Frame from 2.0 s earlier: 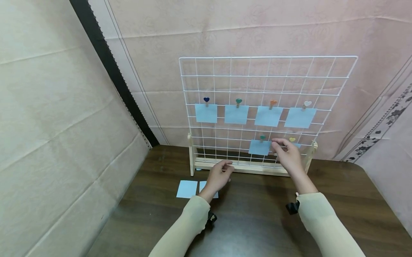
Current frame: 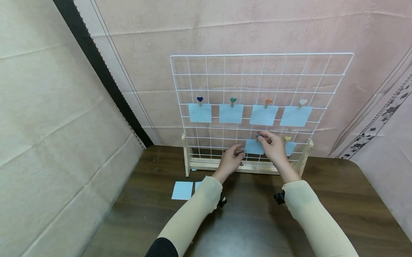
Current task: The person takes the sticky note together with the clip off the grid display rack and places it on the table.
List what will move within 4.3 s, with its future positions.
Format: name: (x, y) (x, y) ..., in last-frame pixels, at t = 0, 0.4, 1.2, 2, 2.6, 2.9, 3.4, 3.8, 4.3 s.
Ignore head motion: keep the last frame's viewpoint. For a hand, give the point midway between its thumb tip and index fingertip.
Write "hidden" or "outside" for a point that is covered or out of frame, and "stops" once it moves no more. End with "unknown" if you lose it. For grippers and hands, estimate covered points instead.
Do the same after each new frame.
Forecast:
light blue sticky note: (254, 147) (255, 147) (254, 150) (252, 153) (247, 157) (244, 161) (240, 164) (238, 168) (238, 171)
teal heart clip: (258, 136) (258, 136) (260, 136) (266, 140) (276, 146) (280, 149) (283, 154) (286, 158) (290, 163)
left hand: (242, 148) (245, 146) (244, 150) (242, 152) (236, 157) (233, 161) (230, 164) (229, 167) (227, 170)
right hand: (257, 134) (257, 134) (257, 134) (265, 137) (275, 145) (278, 149) (281, 153) (285, 155) (290, 160)

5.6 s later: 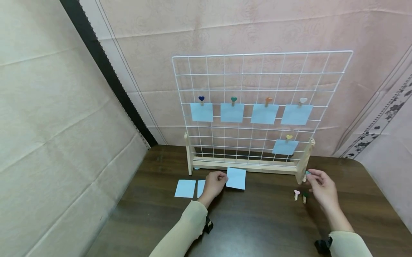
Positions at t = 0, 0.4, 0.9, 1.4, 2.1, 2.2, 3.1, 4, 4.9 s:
light blue sticky note: (236, 178) (235, 179) (235, 178) (231, 186) (227, 191) (226, 192) (226, 194) (225, 194) (228, 191)
teal heart clip: (306, 176) (308, 179) (312, 184) (313, 187) (314, 192) (314, 195) stops
left hand: (227, 177) (226, 178) (225, 178) (221, 179) (221, 186) (221, 186) (219, 189) (220, 189) (227, 181)
right hand: (306, 172) (308, 177) (311, 183) (312, 186) (313, 190) (313, 192) (313, 197) (312, 191) (302, 179)

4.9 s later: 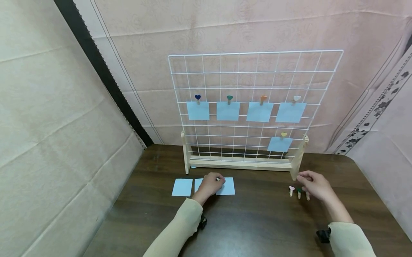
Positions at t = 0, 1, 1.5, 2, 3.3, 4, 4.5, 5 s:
left hand: (224, 179) (238, 169) (242, 167) (247, 164) (262, 153) (266, 147) (269, 144) (271, 149)
right hand: (297, 176) (290, 151) (289, 145) (291, 139) (284, 132) stops

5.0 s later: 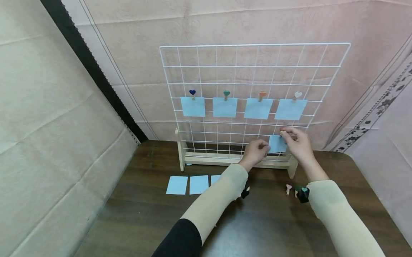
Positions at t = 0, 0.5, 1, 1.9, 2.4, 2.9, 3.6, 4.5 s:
light blue sticky note: (277, 144) (278, 146) (275, 147) (270, 156) (261, 160) (257, 164) (252, 169) (246, 178)
yellow heart clip: (282, 132) (282, 133) (285, 134) (293, 143) (292, 150) (293, 157) (296, 166) (305, 181)
left hand: (269, 147) (267, 147) (263, 148) (258, 156) (250, 161) (246, 164) (241, 169) (237, 176)
right hand: (280, 130) (280, 130) (283, 130) (291, 139) (291, 146) (293, 155) (296, 162) (305, 177)

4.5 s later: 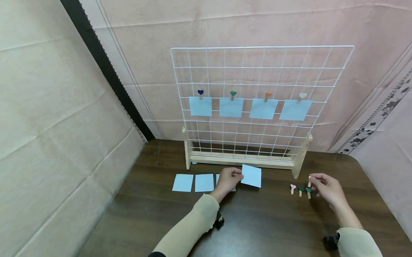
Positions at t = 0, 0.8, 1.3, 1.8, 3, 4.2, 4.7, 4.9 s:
light blue sticky note: (251, 176) (248, 182) (248, 184) stops
yellow heart clip: (310, 181) (316, 192) (316, 194) (316, 193) hidden (314, 193) stops
left hand: (242, 174) (240, 179) (240, 183) (238, 186) (229, 170) (206, 153) (199, 146) (198, 141)
right hand: (309, 177) (314, 187) (314, 189) (316, 187) (294, 174) (239, 151) (228, 140) (223, 135)

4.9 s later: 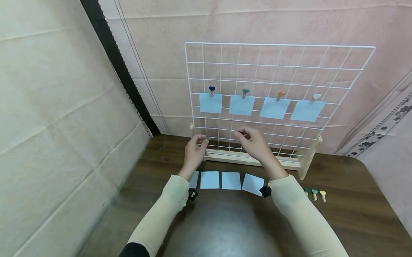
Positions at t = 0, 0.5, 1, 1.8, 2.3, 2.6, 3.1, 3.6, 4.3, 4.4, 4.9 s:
light blue sticky note: (211, 103) (211, 103) (211, 103) (211, 103) (210, 104) (210, 104) (209, 105) (205, 108) (199, 118) (198, 119) (198, 126)
navy blue heart clip: (212, 90) (212, 90) (212, 90) (212, 89) (211, 89) (211, 89) (214, 88) (221, 92) (247, 105) (249, 106) (256, 112)
left hand: (205, 138) (201, 126) (197, 117) (198, 106) (201, 108) (200, 108) (199, 110) (195, 113) (189, 123) (189, 124) (188, 130)
right hand: (233, 133) (222, 117) (213, 99) (211, 86) (210, 88) (209, 88) (212, 86) (219, 89) (245, 101) (247, 103) (254, 109)

